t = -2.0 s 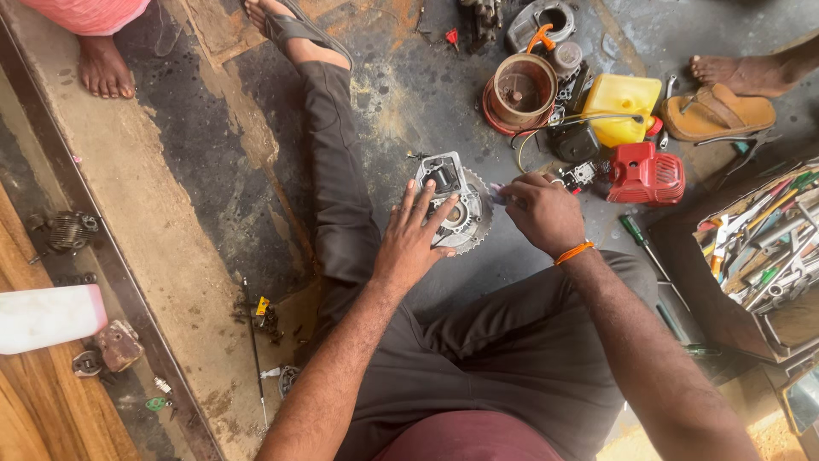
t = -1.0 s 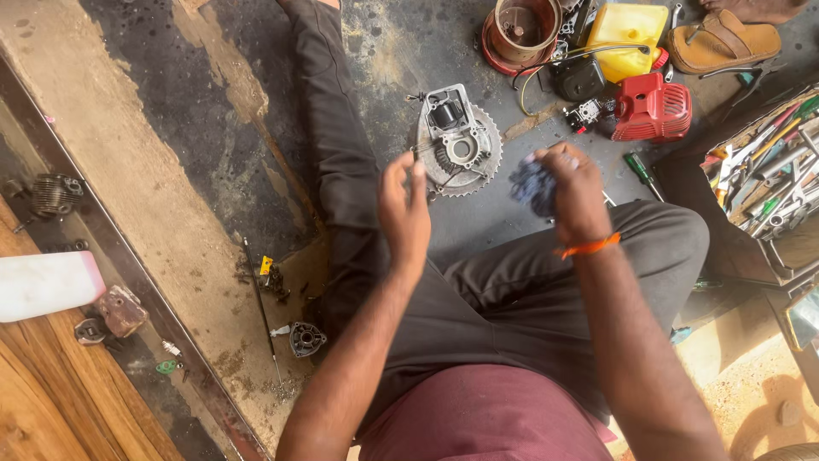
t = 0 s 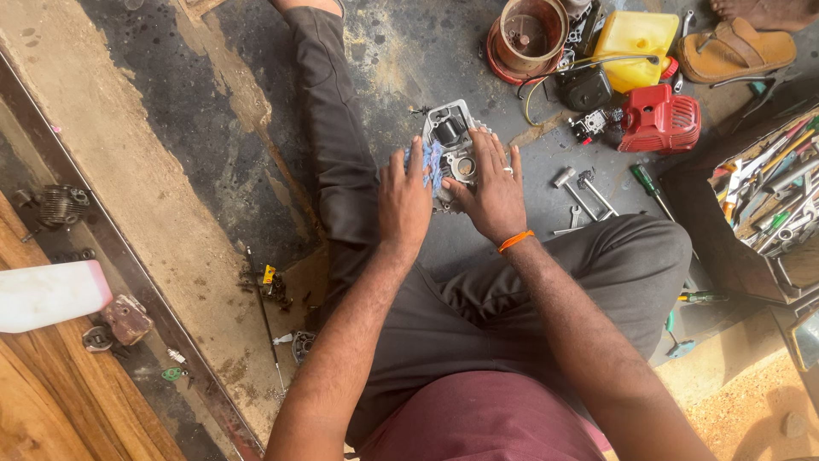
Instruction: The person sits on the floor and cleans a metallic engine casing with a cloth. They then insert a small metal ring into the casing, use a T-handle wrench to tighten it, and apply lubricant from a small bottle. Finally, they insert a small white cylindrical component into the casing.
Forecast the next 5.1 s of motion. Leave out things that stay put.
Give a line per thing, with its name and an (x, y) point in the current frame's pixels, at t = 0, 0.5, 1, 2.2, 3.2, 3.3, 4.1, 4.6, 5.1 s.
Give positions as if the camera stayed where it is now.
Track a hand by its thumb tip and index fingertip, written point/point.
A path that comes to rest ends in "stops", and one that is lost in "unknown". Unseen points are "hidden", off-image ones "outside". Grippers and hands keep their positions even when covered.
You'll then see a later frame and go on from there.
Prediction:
blue cloth rag: (429, 164) (436, 139) (395, 198) (473, 251) (466, 255) stops
small metal ring: hidden hidden hidden hidden hidden hidden hidden (569, 178) (521, 199)
left hand: (428, 180)/(417, 145) (440, 155)/(445, 110) (387, 197)/(371, 166) (477, 245)/(469, 232) (481, 303)/(462, 262) (473, 300)/(458, 259) (474, 302)/(453, 264) (469, 237)/(459, 218) (500, 198)/(458, 144)
right hand: (443, 184)/(475, 130) (444, 186)/(471, 132) (440, 195)/(484, 125) (540, 261)/(553, 221) outside outside unknown

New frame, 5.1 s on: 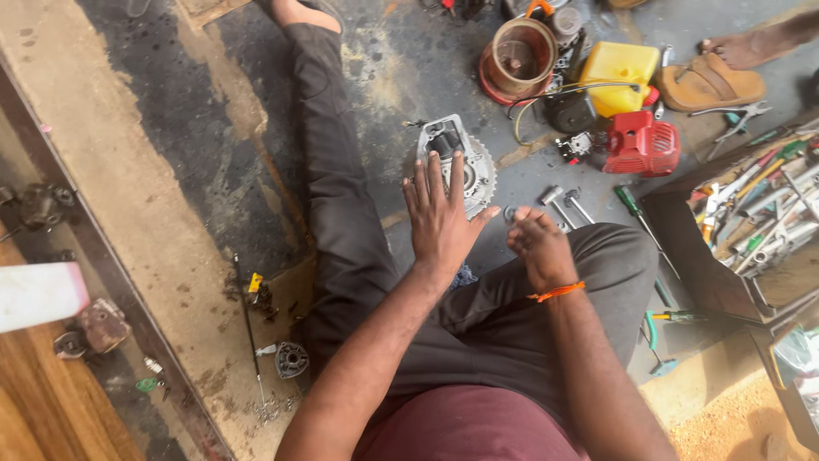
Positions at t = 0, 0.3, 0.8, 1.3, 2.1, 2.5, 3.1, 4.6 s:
silver metal engine casing: (450, 160) (449, 157) (452, 156) (430, 170) (451, 167) (457, 165) (456, 163) (456, 174)
small metal ring: (511, 214) (507, 215) (501, 211) (503, 209) (490, 179) (461, 171) (451, 178) hidden
left hand: (490, 211)/(450, 157) (486, 214)/(462, 149) (482, 204)/(449, 147) (399, 174)/(417, 160) (437, 186)/(422, 169) (440, 182)/(426, 168) (447, 183)/(435, 180) (452, 183)/(443, 182)
right hand: (522, 212)/(519, 209) (514, 217)/(513, 215) (506, 212)/(506, 209) (508, 208)/(506, 206) (499, 180)/(499, 170) (468, 171)/(473, 165) (459, 177)/(461, 170) (457, 183)/(475, 184)

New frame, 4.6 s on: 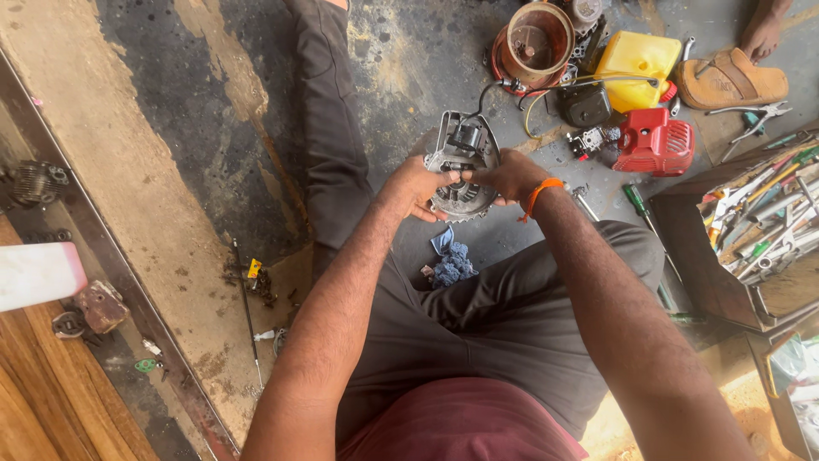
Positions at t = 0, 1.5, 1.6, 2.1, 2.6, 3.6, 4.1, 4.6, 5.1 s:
silver metal engine casing: (462, 166) (434, 156) (433, 160) (456, 159) (463, 163) stops
steel T-handle wrench: hidden (624, 289) (625, 283) (714, 257) (559, 219) (532, 215) (512, 202) (561, 190) (540, 191)
left hand: (458, 176)/(448, 174) (432, 175)/(425, 167) (434, 175)/(427, 166) (443, 166)/(432, 162) (453, 171)/(441, 165) (456, 178)/(445, 166) (464, 181)/(441, 168) (461, 182)/(434, 164) (461, 183)/(436, 160)
right hand: (463, 177)/(481, 177) (617, 308)/(631, 306) (619, 297)/(628, 297) (699, 287)/(677, 282) (578, 282)/(568, 273) (565, 276)/(563, 260) (555, 257)/(555, 242) (573, 257)/(573, 242) (566, 261)/(564, 243)

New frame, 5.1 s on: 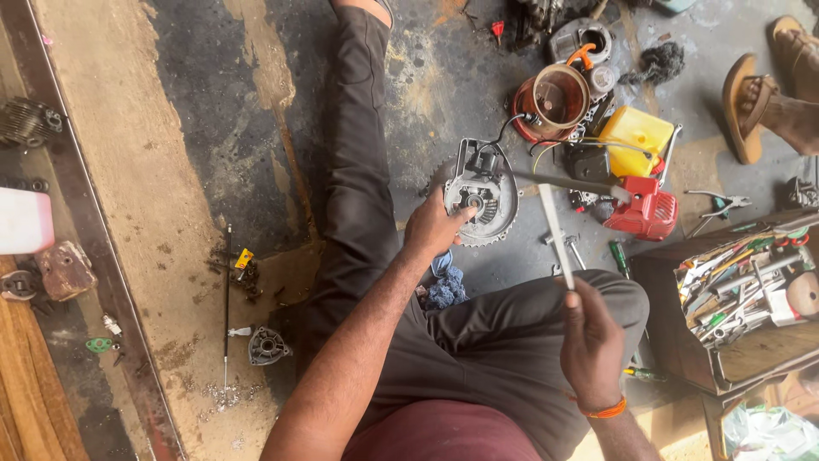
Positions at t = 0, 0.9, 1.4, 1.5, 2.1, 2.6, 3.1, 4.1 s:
steel T-handle wrench: (555, 230) (528, 244) (533, 246) (527, 246) (555, 256) (534, 241) (521, 245) (542, 248)
left hand: (474, 211)/(451, 185) (474, 215)/(453, 191) (476, 216)/(452, 194) (479, 217)/(452, 196) (477, 222)/(449, 203) (477, 217)/(449, 197) (476, 218)/(451, 197) (478, 214)/(444, 187)

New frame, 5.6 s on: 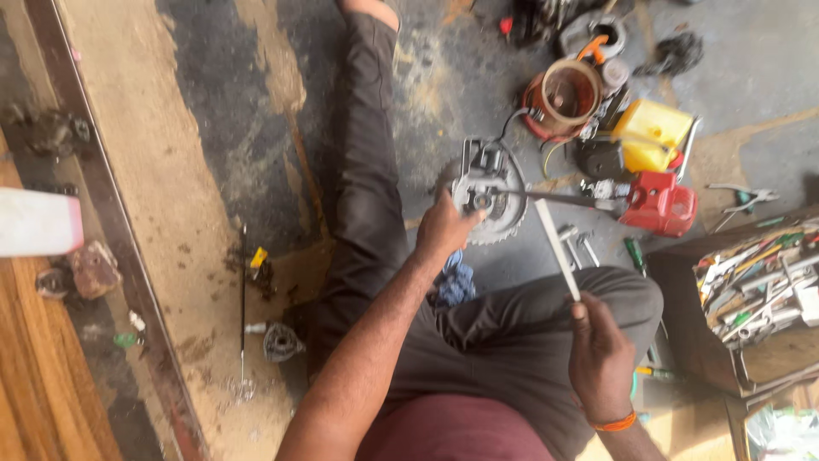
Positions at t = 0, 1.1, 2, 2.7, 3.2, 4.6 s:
silver metal engine casing: (489, 190) (488, 187) (486, 187) (489, 227) (490, 241) (553, 317)
steel T-handle wrench: (557, 245) (548, 239) (619, 227) (590, 223) (536, 238) (502, 257)
left hand: (484, 212)/(454, 192) (483, 213)/(453, 193) (476, 207)/(458, 189) (460, 236)/(456, 232) (451, 251)/(443, 236) (513, 342)/(511, 330)
right hand: (573, 306)/(574, 294) (566, 299)/(566, 289) (617, 300)/(602, 292) (588, 265)/(570, 264) (529, 239)/(522, 246) (653, 293)/(541, 251)

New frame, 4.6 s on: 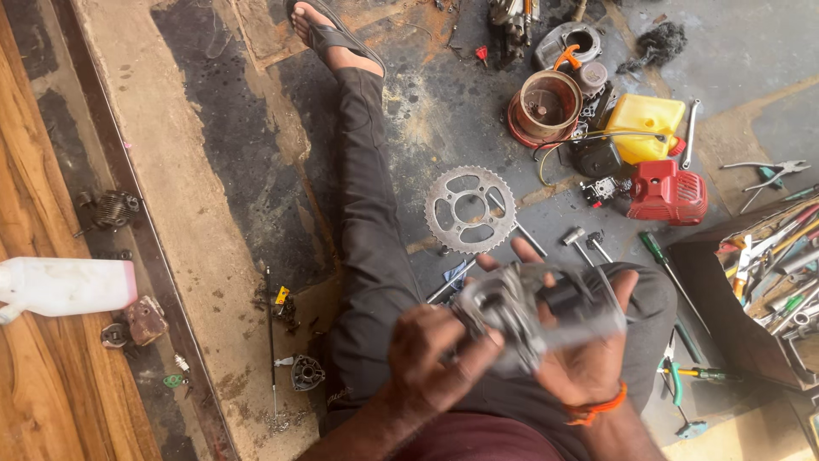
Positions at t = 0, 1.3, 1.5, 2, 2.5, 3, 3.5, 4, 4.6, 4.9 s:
silver metal engine casing: (531, 311) (524, 330) (520, 321) (519, 298) (478, 193) (485, 198) (487, 200) stops
steel T-handle wrench: (471, 264) (471, 264) (471, 264) (471, 264) (471, 264) (471, 264) (452, 260) (527, 243) (499, 222) (448, 221)
left hand: (498, 341)/(489, 327) (524, 372)/(546, 377) (523, 361)/(534, 358) (487, 316)/(485, 292) (453, 190)/(444, 187) (456, 197)/(447, 193) (460, 196)/(460, 204) (464, 196)/(462, 197) (479, 213)/(470, 199) (480, 210)/(469, 199)
right hand: (627, 275)/(513, 250) (550, 268)/(491, 270) (552, 266)/(486, 269) (561, 261)/(489, 261) (502, 204)/(500, 203) (523, 237)/(516, 240) (472, 256)/(476, 266) (537, 234)/(530, 239) (565, 262)/(556, 247) (538, 260)/(538, 246)

